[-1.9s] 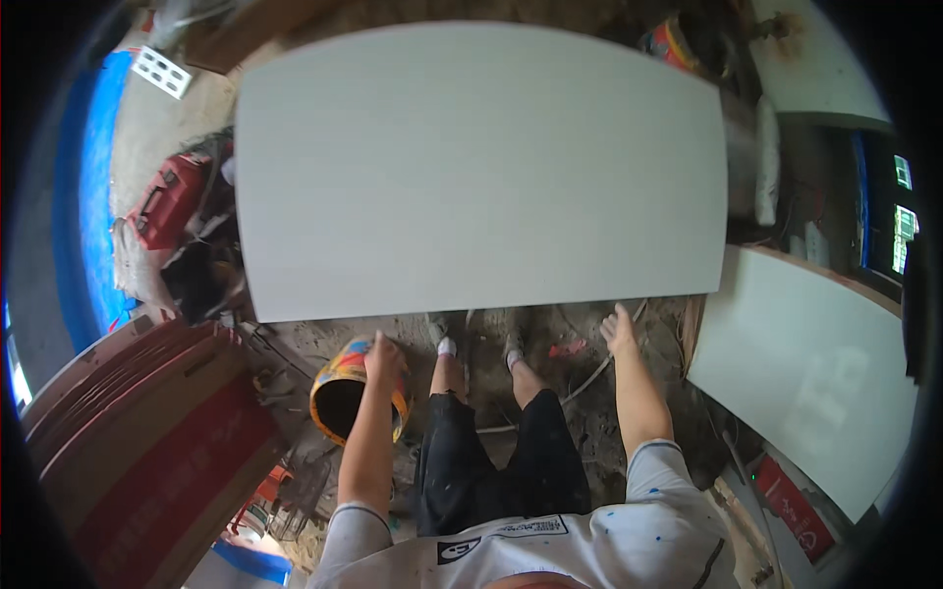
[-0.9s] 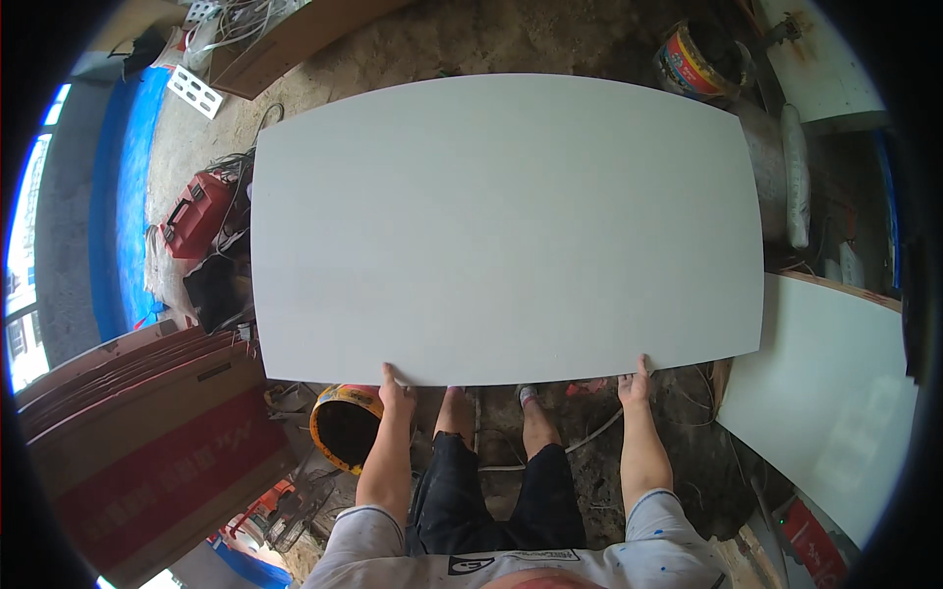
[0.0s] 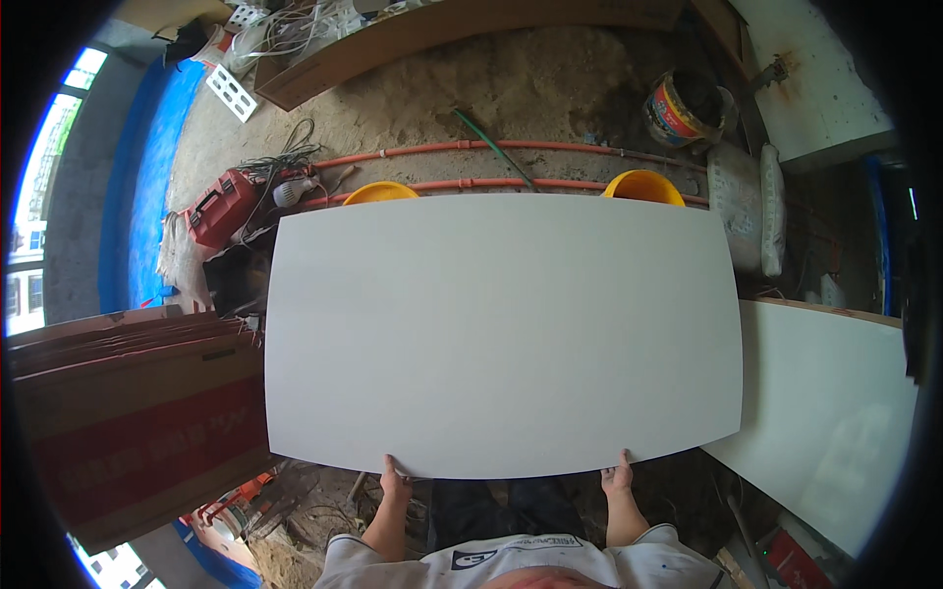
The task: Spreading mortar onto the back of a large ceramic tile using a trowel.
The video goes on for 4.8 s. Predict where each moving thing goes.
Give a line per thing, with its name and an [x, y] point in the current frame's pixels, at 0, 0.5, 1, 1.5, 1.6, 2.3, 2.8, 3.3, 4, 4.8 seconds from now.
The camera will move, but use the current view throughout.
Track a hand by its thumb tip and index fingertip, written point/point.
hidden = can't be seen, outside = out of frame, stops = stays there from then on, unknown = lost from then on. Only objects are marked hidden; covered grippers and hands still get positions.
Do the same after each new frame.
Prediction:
large white ceramic tile: [505, 336] [560, 475] [614, 426] [383, 254] [354, 222] [339, 142] [425, 79] [446, 137] [453, 217] [436, 213]
left hand: [385, 454]/[392, 455] [358, 516]/[367, 513] [151, 439]/[190, 417] [79, 280]/[121, 277] [68, 298]/[97, 287] [95, 289]/[107, 265] [433, 225]/[461, 214] [430, 286]/[449, 269] [431, 335]/[449, 324] [407, 328]/[421, 327]
right hand: [627, 448]/[619, 445] [698, 486]/[698, 479] [862, 351]/[844, 336] [901, 270]/[881, 273] [871, 212]/[849, 214] [736, 20]/outside outside outside [543, 64]/[561, 68] [603, 141]/[612, 124]

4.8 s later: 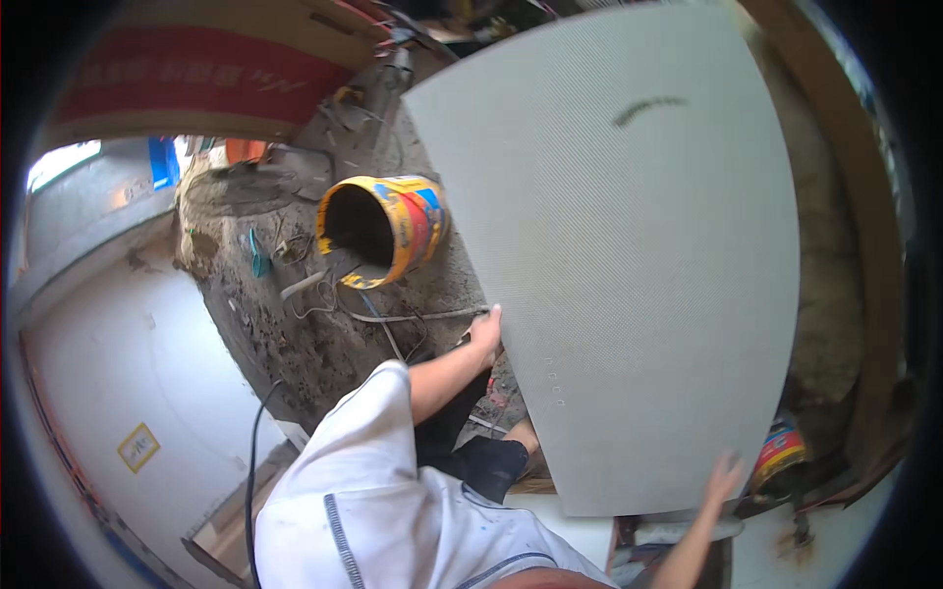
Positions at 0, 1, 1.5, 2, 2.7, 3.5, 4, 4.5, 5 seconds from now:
turquoise plastic scoop: [259, 259] [259, 259] [259, 259] [259, 259] [247, 364] [269, 418] [365, 271] [422, 238] [388, 238]
wooden-handled metal trowel: [320, 275] [320, 275] [320, 275] [320, 275] [320, 275] [320, 275] [320, 275] [295, 334] [314, 346]
left hand: [493, 301]/[501, 309] [270, 533]/[272, 530] [226, 456]/[227, 447] [251, 444]/[254, 444] [234, 417]/[242, 414] [184, 446]/[191, 415] [277, 313]/[289, 314] [273, 345]/[283, 344] [291, 366]/[298, 362]
right hand: [728, 455]/[745, 455] [437, 470]/[452, 463] [283, 394]/[292, 389] [250, 310]/[247, 302] [221, 378]/[219, 377] [231, 474]/[231, 455] [304, 305]/[305, 308] [371, 244]/[368, 246] [342, 260]/[343, 259]

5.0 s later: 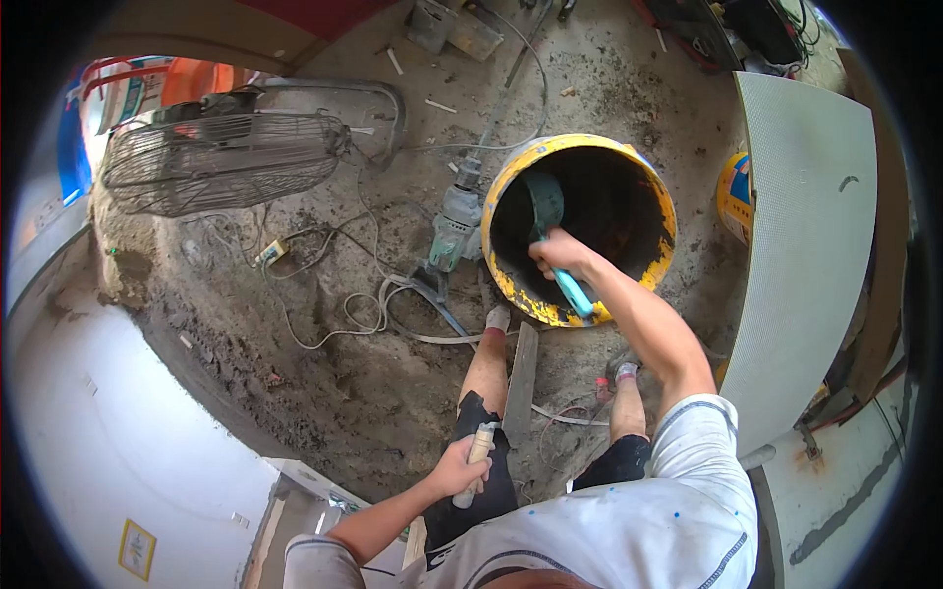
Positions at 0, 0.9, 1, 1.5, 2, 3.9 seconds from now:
turquoise plastic scoop: [542, 211] [852, 289] [844, 301] [849, 361] [575, 184] [826, 384]
wooden-handled metal trowel: [504, 412] [540, 401] [536, 402] [533, 412] [488, 401] [329, 333]
left hand: [490, 465]/[493, 452] [546, 447]/[544, 444] [543, 448]/[541, 445] [537, 449]/[534, 447] [494, 454]/[495, 439] [339, 368]/[341, 339]
right hand: [530, 255]/[535, 254] [831, 335]/[830, 337] [825, 341]/[826, 345] [815, 387]/[817, 387] [601, 231]/[602, 227] [793, 408]/[793, 414]

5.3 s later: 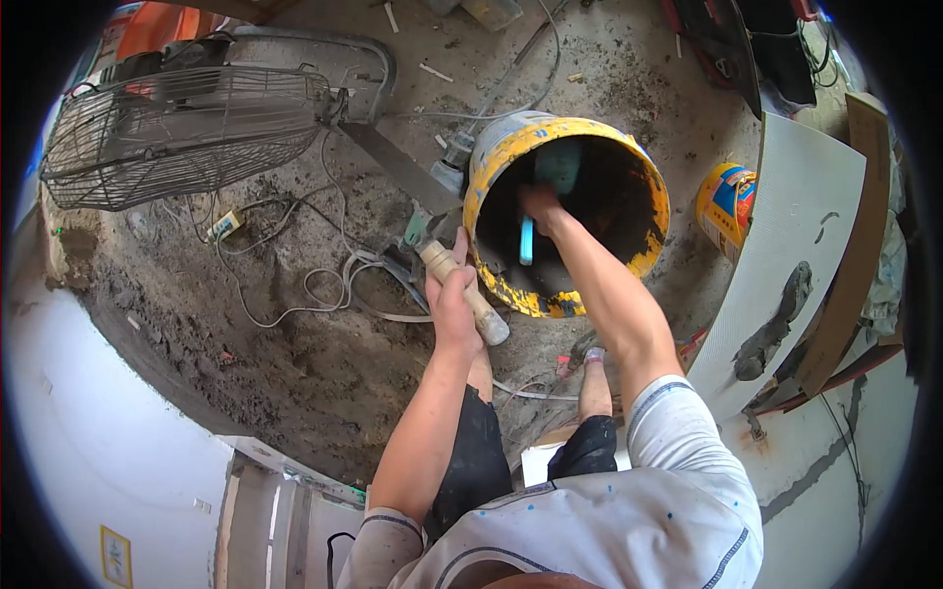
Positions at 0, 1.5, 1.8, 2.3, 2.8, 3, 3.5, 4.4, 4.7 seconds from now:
turquoise plastic scoop: [554, 171] [748, 357] [737, 361] [748, 366] [753, 272] [706, 132] [622, 38] stops
wooden-handled metal trowel: [423, 218] [541, 346] [587, 361] [459, 361] [371, 332] [445, 274] [747, 285] hidden hidden
yellow mortar bucket: [564, 215] [564, 215] [564, 215] [564, 215] [564, 215] [564, 215] [564, 215] [647, 289] [641, 298]
left hand: [472, 270]/[461, 232] [556, 382]/[549, 336] [586, 385]/[593, 347] [518, 383]/[522, 332] [437, 391]/[420, 356] [471, 365]/[448, 336] [643, 373]/[643, 329] [696, 325]/[681, 284] [683, 337]/[672, 306]
right hand: [520, 189]/[519, 194] [743, 398]/[742, 400] [737, 397]/[736, 399] [744, 392]/[743, 395] [746, 330]/[745, 335] [745, 250]/[749, 254] [678, 323]/[665, 307] [646, 236]/[649, 216] [607, 284]/[601, 273]

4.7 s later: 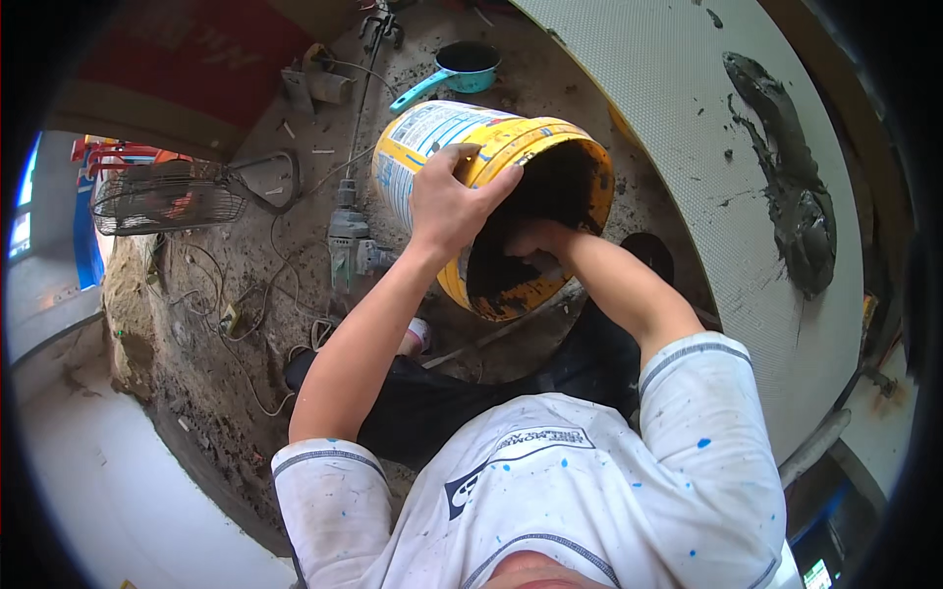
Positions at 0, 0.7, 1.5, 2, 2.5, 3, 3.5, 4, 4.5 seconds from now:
wooden-handled metal trowel: hidden hidden [546, 204] [834, 242] [825, 247] [644, 180] hidden hidden hidden
yellow mortar bucket: [498, 203] [500, 216] [490, 188] [488, 178] [479, 176] [493, 185] [502, 196] [482, 208] [490, 212]
left hand: [512, 170]/[473, 153] [473, 202]/[447, 179] [410, 131]/[405, 132] [407, 110]/[407, 116] [391, 109]/[393, 115] [441, 114]/[430, 119] [455, 141]/[439, 139] [443, 163]/[427, 158] [464, 173]/[443, 164]
right hand: [509, 244]/[504, 240] [494, 245]/[495, 236] [585, 247]/[594, 239] [826, 289]/[834, 288] [819, 289]/[826, 288] [684, 270]/[682, 244] [495, 222]/[490, 219] [500, 206]/[496, 204] [499, 218]/[493, 210]

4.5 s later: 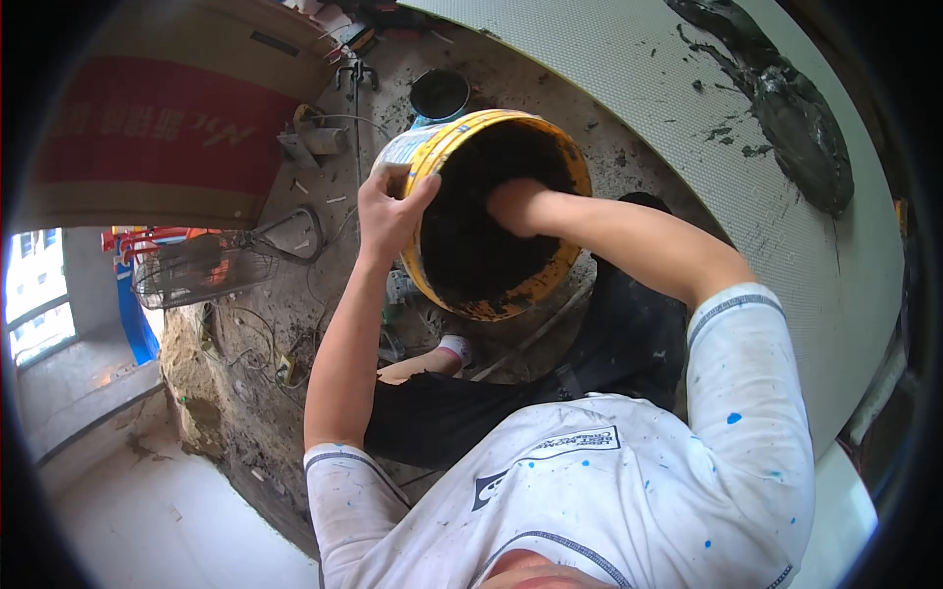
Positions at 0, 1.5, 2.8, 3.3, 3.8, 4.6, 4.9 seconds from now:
wooden-handled metal trowel: hidden hidden hidden hidden [488, 201] [849, 203] [854, 162]
yellow mortar bucket: [488, 212] [521, 205] [510, 211] [511, 215] [480, 190] stops
left hand: [443, 180]/[426, 177] [518, 182]/[488, 163] [465, 205]/[444, 186] [456, 213]/[434, 193] [393, 154]/[392, 155] [383, 141]/[386, 147] [391, 135]/[390, 142]
right hand: [505, 218]/[501, 212] [532, 201]/[531, 198] [505, 239]/[502, 236] [474, 269]/[472, 263] [538, 243]/[541, 229] [855, 252]/[863, 246] [853, 241]/[859, 227]

